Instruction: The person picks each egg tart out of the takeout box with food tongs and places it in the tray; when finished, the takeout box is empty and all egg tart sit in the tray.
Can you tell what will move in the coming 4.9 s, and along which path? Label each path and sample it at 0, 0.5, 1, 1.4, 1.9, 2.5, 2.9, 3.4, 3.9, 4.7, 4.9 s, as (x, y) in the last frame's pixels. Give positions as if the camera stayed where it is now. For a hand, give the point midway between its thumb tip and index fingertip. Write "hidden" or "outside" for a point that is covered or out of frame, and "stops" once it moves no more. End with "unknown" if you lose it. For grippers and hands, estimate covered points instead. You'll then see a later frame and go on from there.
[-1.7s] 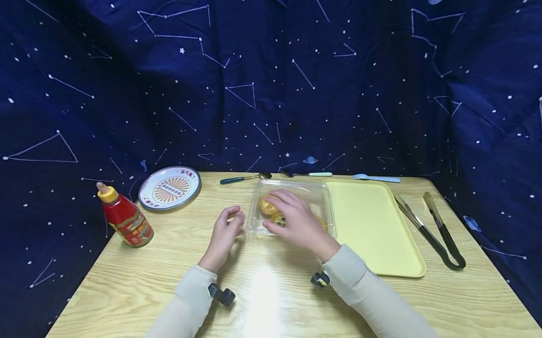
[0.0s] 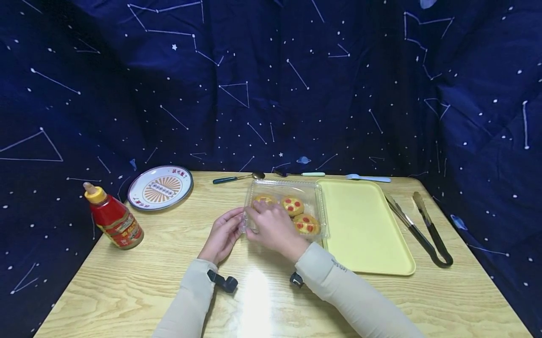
right hand: (253, 217) (256, 215) (256, 210) (259, 214) (272, 215) (286, 215) (296, 216) (308, 214) (311, 213) (317, 189) (322, 174)

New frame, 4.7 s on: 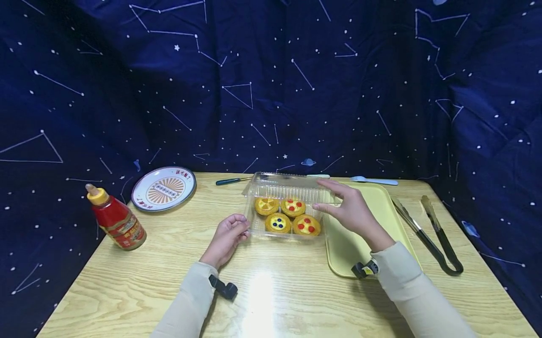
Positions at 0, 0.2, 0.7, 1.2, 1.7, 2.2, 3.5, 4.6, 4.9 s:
clear plastic hinged takeout box: (288, 206) (287, 204) (288, 195) (288, 189) stops
right hand: (321, 193) (327, 177) (332, 156) (331, 160) (330, 169) (331, 172) (366, 195) (426, 215) (430, 221)

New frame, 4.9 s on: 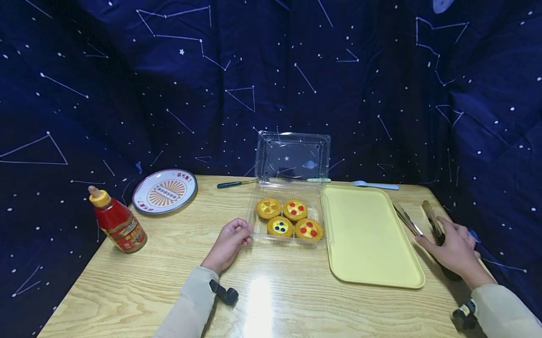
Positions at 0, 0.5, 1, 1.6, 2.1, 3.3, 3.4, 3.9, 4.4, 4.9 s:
metal food tongs with black handles: (432, 238) (431, 239) (429, 238) (433, 224) (422, 214) (368, 199) (363, 199) (340, 202) (327, 204) (316, 206)
right hand: (432, 225) (436, 227) (433, 231) (438, 224) (422, 213) (371, 195) (366, 195) (343, 198) (325, 201) (314, 203)

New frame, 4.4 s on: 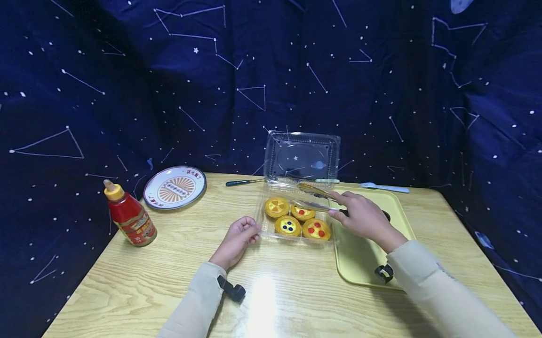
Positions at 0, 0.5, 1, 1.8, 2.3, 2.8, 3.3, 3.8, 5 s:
metal food tongs with black handles: (336, 205) (325, 206) (318, 209) (312, 210) (308, 210) (309, 207) (314, 204) (331, 205) (384, 207)
egg tart with yellow-orange fruit topping: (277, 207) (277, 207) (277, 207) (276, 207) (276, 207) (277, 202) (279, 197) (294, 195) (344, 191)
right hand: (334, 202) (323, 204) (315, 207) (309, 210) (305, 210) (307, 207) (312, 204) (327, 203) (380, 205)

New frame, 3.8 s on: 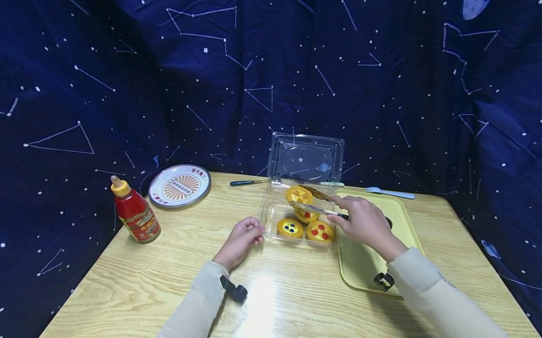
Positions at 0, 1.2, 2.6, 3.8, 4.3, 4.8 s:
metal food tongs with black handles: (336, 207) (390, 212) (393, 217) (397, 213) (390, 211) (375, 212)
egg tart with yellow-orange fruit topping: (299, 197) (349, 194) (358, 203) stops
right hand: (333, 206) (386, 210) (388, 213) (394, 210) (387, 210) (374, 212)

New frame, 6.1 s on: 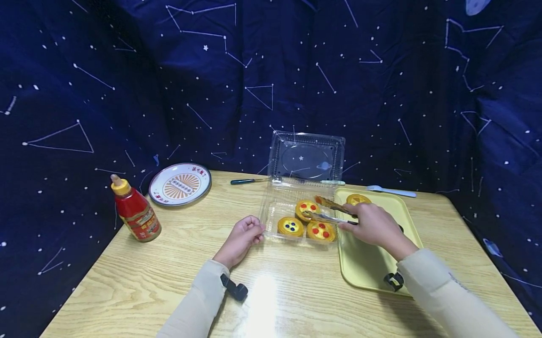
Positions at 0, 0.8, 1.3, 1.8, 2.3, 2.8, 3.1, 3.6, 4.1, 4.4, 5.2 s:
metal food tongs with black handles: (348, 217) (342, 216) (338, 215) (340, 212) (349, 206) (367, 202) (377, 203) (400, 208) (419, 213) (426, 217) (424, 221)
egg tart with red berry topping: (307, 210) (307, 210) (306, 210) (305, 206) (312, 197) (326, 191) (335, 191) (356, 191) (375, 195) (384, 199) (387, 205)
right hand: (345, 215) (340, 215) (336, 215) (337, 212) (346, 206) (360, 203) (370, 202) (392, 204) (412, 209) (420, 213) (419, 219)

